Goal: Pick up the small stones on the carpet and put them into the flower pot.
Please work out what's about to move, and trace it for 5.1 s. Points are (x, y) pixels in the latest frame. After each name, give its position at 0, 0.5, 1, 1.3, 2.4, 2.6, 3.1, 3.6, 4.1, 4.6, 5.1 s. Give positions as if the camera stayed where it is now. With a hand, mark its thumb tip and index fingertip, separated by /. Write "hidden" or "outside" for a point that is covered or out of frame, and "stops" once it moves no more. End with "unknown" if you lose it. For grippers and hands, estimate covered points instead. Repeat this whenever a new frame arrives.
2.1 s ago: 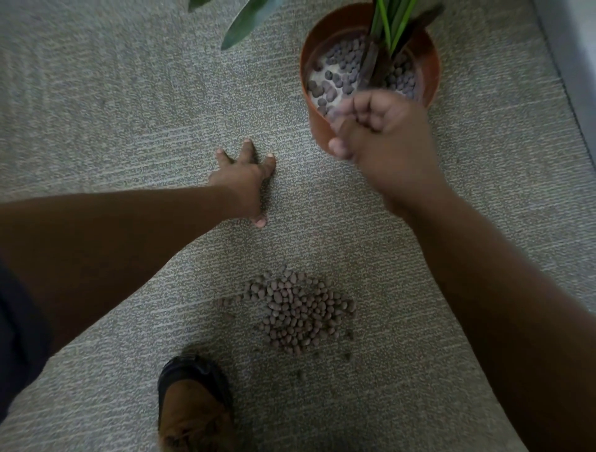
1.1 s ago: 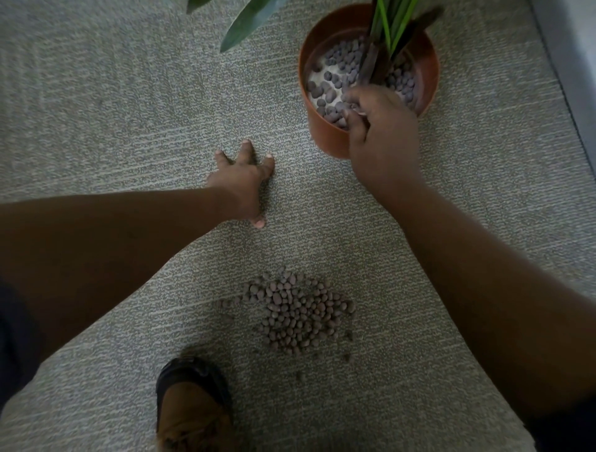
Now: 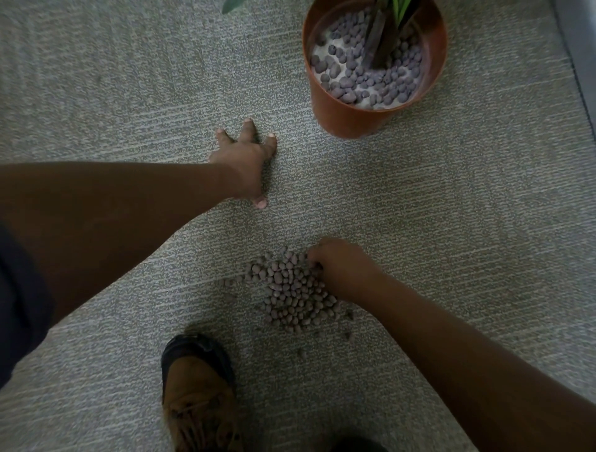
handful of small brown stones: (317, 267) (317, 266) (316, 263) (328, 241) hidden hidden hidden hidden hidden hidden hidden
handful of small brown stones: hidden hidden hidden hidden (292, 272) (292, 272) (292, 272) (289, 267) (288, 270) (295, 266) (299, 218)
right hand: (320, 268)/(311, 269) (318, 264)/(308, 254) (318, 257)/(310, 250) (308, 249)/(311, 243) (442, 56)/(387, 71) (420, 76)/(380, 85) (286, 264)/(277, 231) (296, 267)/(281, 257) (292, 271)/(276, 251) (300, 260)/(285, 247) (297, 202)/(297, 209)

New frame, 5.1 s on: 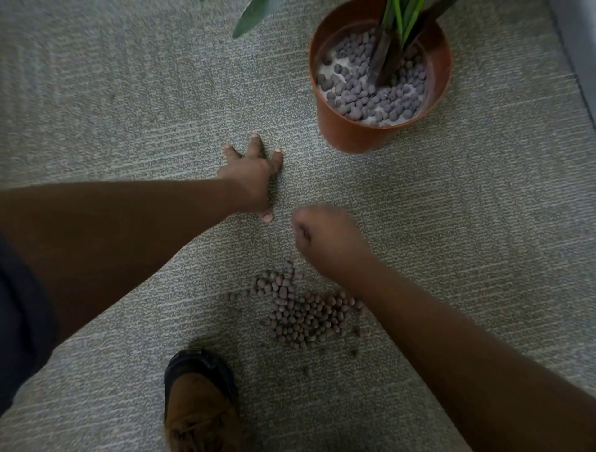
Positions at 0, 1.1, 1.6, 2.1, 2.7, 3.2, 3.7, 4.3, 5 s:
handful of small brown stones: (343, 301) (343, 301) (353, 303) (364, 305) (359, 302) (363, 274) (386, 179) hidden hidden
left hand: (265, 225)/(279, 154) (324, 256)/(342, 229) (376, 322)/(379, 292) (369, 308)/(376, 310) (359, 299)/(361, 303) (373, 275)/(384, 273) (393, 148)/(424, 169) (358, 71)/(381, 78) (285, 285)/(321, 263)
right hand: (303, 216)/(303, 224) (386, 267)/(388, 239) (386, 274)/(391, 242) stops

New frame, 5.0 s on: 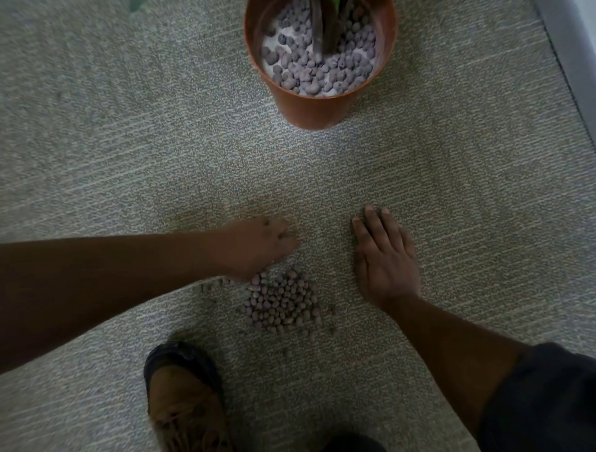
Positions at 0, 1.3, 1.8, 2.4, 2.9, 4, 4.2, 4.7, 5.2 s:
handful of small brown stones: (263, 272) (304, 74) hidden hidden hidden hidden hidden hidden hidden
handful of small brown stones: hidden (239, 270) (239, 270) (239, 270) (243, 278) (297, 83) (299, 68) hidden hidden
left hand: (258, 272)/(291, 246) (304, 62)/(329, 58) (301, 143)/(321, 150) (235, 284)/(256, 253) (244, 285)/(257, 275) (292, 104)/(320, 77) (286, 95)/(310, 62) (301, 143)/(306, 147) (193, 315)/(213, 265)
right hand: (363, 249)/(362, 219) (362, 251)/(363, 219) (362, 250)/(363, 218) (342, 221)/(351, 208) (332, 212)/(338, 183) (336, 212)/(339, 184) stops

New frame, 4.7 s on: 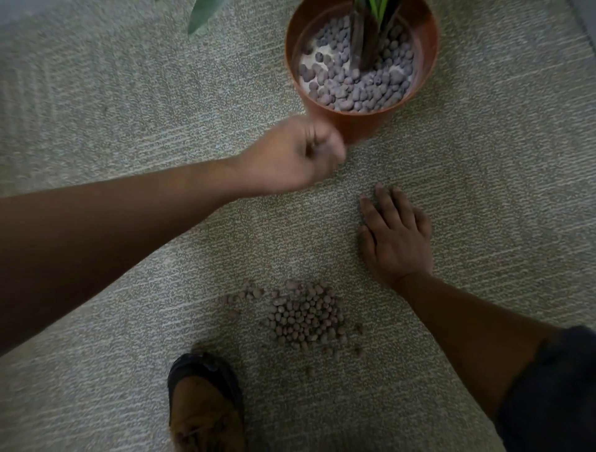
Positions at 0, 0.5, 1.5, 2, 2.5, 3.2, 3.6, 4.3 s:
handful of small brown stones: (250, 294) (250, 294) (261, 298) (285, 225) (340, 94) hidden hidden hidden
left hand: (336, 158)/(341, 163) (217, 326)/(238, 276) (265, 296)/(275, 293) (296, 209)/(315, 214) (324, 78)/(348, 81) (269, 298)/(286, 276) (274, 317)/(289, 291) (288, 306)/(288, 300)

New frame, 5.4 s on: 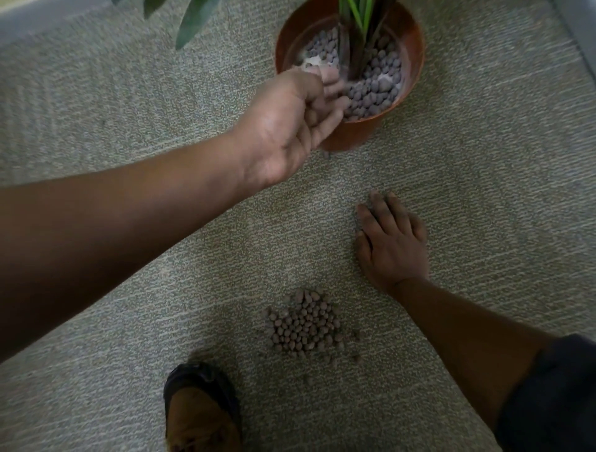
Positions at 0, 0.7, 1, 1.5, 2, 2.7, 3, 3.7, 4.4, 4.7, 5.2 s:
handful of small brown stones: (308, 299) (304, 296) (307, 300) (300, 269) (343, 111) hidden hidden hidden hidden hidden hidden
handful of small brown stones: hidden hidden hidden (304, 303) (304, 303) (304, 303) (306, 302) (302, 276) (324, 101) hidden hidden
left hand: (322, 108)/(341, 88) (290, 313)/(325, 285) (301, 302)/(324, 299) (300, 285)/(308, 283) (336, 112)/(366, 106) (306, 274)/(330, 264) (293, 306)/(327, 293) (308, 289)/(315, 283) (329, 111)/(329, 97) (302, 247)/(307, 209) (284, 289)/(304, 218)
right hand: (363, 233)/(365, 206) (364, 233)/(367, 207) (364, 234)/(367, 207) (364, 234)/(367, 206) (365, 234)/(366, 207) (364, 233)/(367, 207) (365, 233)/(367, 207) (364, 234)/(367, 207) (364, 235)/(367, 207) (364, 233)/(368, 207) (333, 271)/(333, 250)

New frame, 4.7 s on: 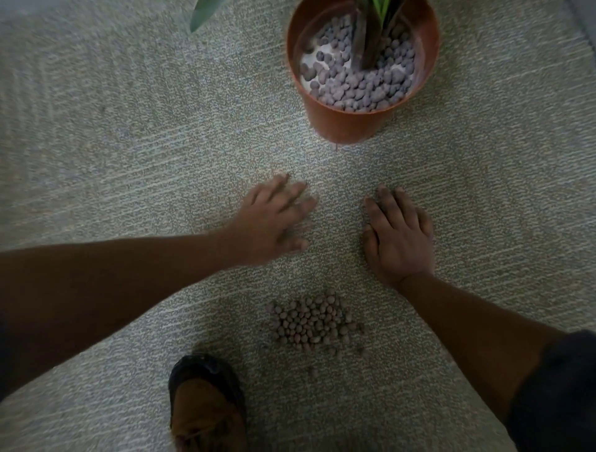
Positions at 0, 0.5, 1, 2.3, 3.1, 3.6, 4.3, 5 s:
handful of small brown stones: (332, 302) (332, 302) (331, 303) (331, 276) (371, 94) hidden hidden hidden
left hand: (308, 239)/(313, 201) (289, 282)/(310, 210) (284, 286)/(311, 209) stops
right hand: (371, 227)/(374, 201) (339, 265)/(338, 243) (328, 303)/(320, 286) (329, 277)/(320, 281) (373, 106)/(370, 83) (329, 199)/(330, 171) (320, 183)/(330, 145) (319, 114)/(329, 66)

